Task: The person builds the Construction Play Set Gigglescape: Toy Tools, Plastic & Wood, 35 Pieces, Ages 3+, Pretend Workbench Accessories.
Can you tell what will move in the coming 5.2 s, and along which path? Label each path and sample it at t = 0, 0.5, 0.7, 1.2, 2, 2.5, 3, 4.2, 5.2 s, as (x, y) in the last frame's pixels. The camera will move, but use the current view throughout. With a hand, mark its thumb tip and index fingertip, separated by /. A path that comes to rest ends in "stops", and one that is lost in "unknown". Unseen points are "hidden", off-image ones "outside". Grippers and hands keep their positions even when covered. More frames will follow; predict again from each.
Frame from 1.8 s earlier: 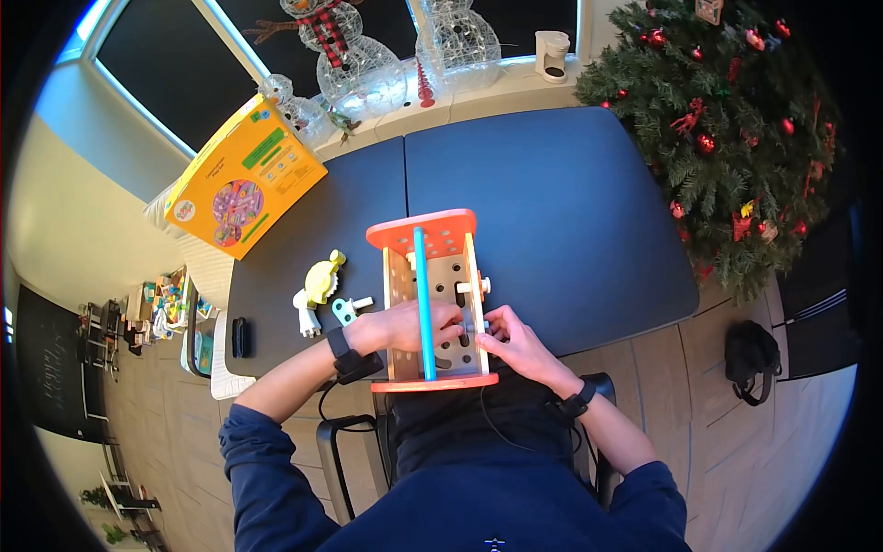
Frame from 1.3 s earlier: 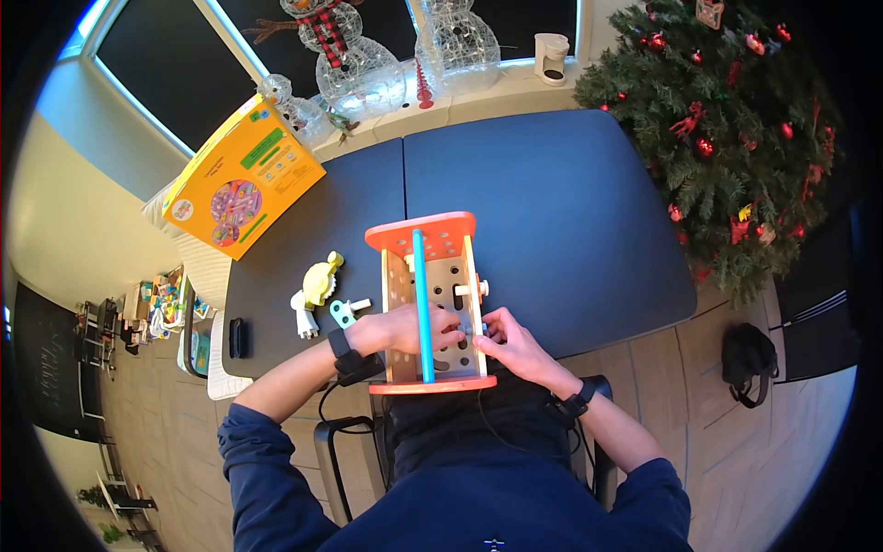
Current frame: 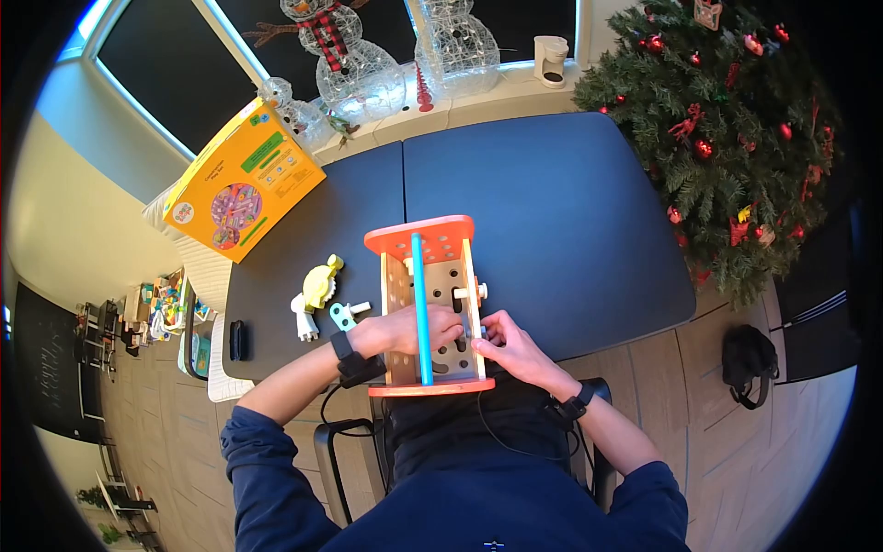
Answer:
wooden toy workbench with red ends: (426, 304) (427, 303) (426, 303) (427, 303) (426, 303) (427, 303) (427, 303) (428, 304) (407, 260)
gray toy bolt: (483, 333) (484, 332) (483, 331) (483, 332) (483, 331) (483, 332) (484, 331) (464, 332) (464, 332)
left hand: (460, 339)/(454, 327) (464, 336)/(456, 326) (462, 339)/(454, 326) (466, 338)/(459, 323) (467, 342)/(456, 328) (466, 341)/(456, 328) (466, 339)/(456, 335) (414, 301)/(419, 285) (386, 304)/(385, 272)
right hand: (472, 342)/(481, 330) (472, 342)/(480, 328) (472, 342)/(480, 329) (473, 342)/(480, 329) (472, 341)/(480, 329) (472, 341)/(479, 329) (472, 341)/(479, 329) (473, 338)/(478, 322) (460, 326)/(498, 217)

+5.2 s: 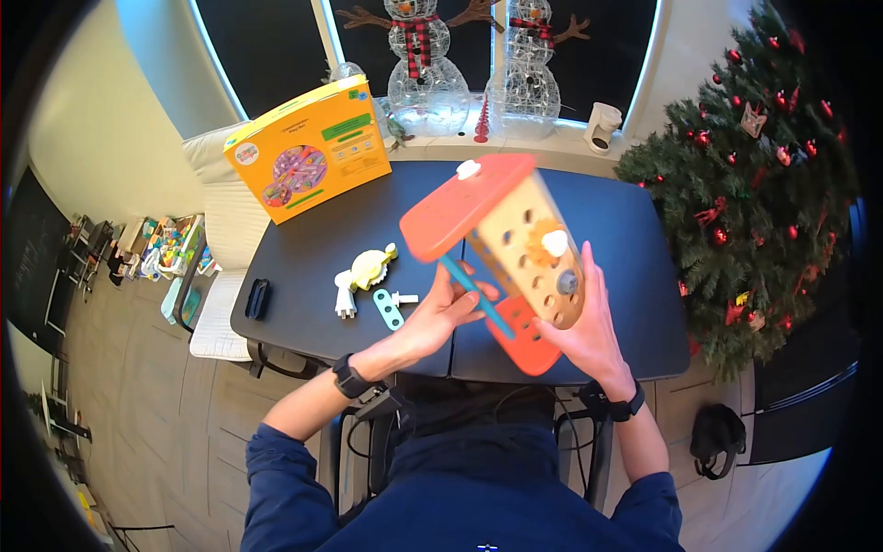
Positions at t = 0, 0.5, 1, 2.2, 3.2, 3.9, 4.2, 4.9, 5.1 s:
wooden toy workbench with red ends: (505, 259) (511, 262) (495, 276) stops
white toy bolt: (404, 298) (404, 298) (404, 298) (553, 271) (555, 283) stops
left hand: (474, 292)/(476, 266) (466, 360)/(479, 353) (395, 307)/(386, 287) (557, 279)/(554, 265) (547, 291)/(556, 249) (557, 300)/(561, 245) (557, 296)/(553, 233) (558, 294)/(550, 228) (543, 291)/(550, 229)
right hand: (534, 325)/(587, 244) (541, 309)/(526, 280) (526, 318)/(511, 296) (578, 270)/(567, 261) (566, 284)/(562, 274) (558, 281)/(557, 265) (557, 278)/(566, 272) (560, 277)/(569, 269) (561, 288)/(564, 272)

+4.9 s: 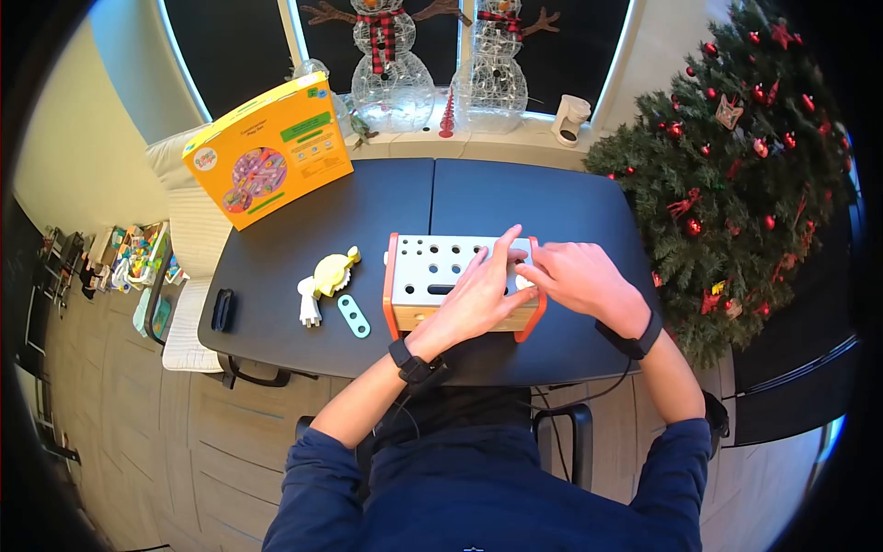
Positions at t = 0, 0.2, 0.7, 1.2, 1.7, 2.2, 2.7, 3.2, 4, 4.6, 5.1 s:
left hand: (528, 296)/(518, 227) (512, 294)/(517, 228) (525, 297)/(516, 227) (523, 298)/(517, 226) (528, 299)/(517, 225) (529, 301)/(521, 227) (528, 301)/(523, 226) (518, 298)/(520, 227) (515, 298)/(523, 231) (509, 294)/(521, 229) (500, 292)/(516, 228)

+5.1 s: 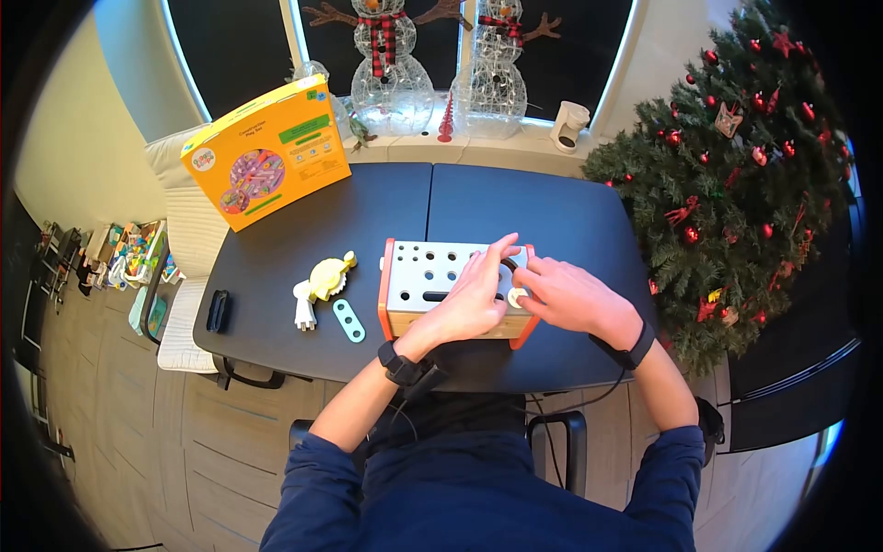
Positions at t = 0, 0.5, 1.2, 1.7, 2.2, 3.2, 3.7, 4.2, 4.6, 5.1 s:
teal three-hole strip: (348, 320) (348, 320) (348, 320) (348, 320) (355, 326) (402, 299) stops
yellow toy saw with white base: (324, 280) (324, 280) (324, 280) (324, 280) (324, 280) (324, 280) (325, 281) (308, 221) (399, 228) (405, 236)
left hand: (496, 299)/(513, 235) (498, 301)/(516, 239) (501, 298)/(512, 239) (398, 271)/(412, 242) (335, 331)/(352, 309) (382, 307)/(397, 274) (311, 311)/(286, 283) (328, 245)/(326, 225) (404, 234)/(394, 207) (413, 247)/(401, 214)
right hand: (521, 301)/(530, 286) (520, 295)/(532, 284) (516, 288)/(527, 293) (520, 302)/(541, 311) (451, 383)/(477, 382) (427, 315)/(434, 292) (424, 312)/(431, 283) (455, 289)/(460, 264) (448, 251)/(444, 235) (436, 245)/(405, 210)

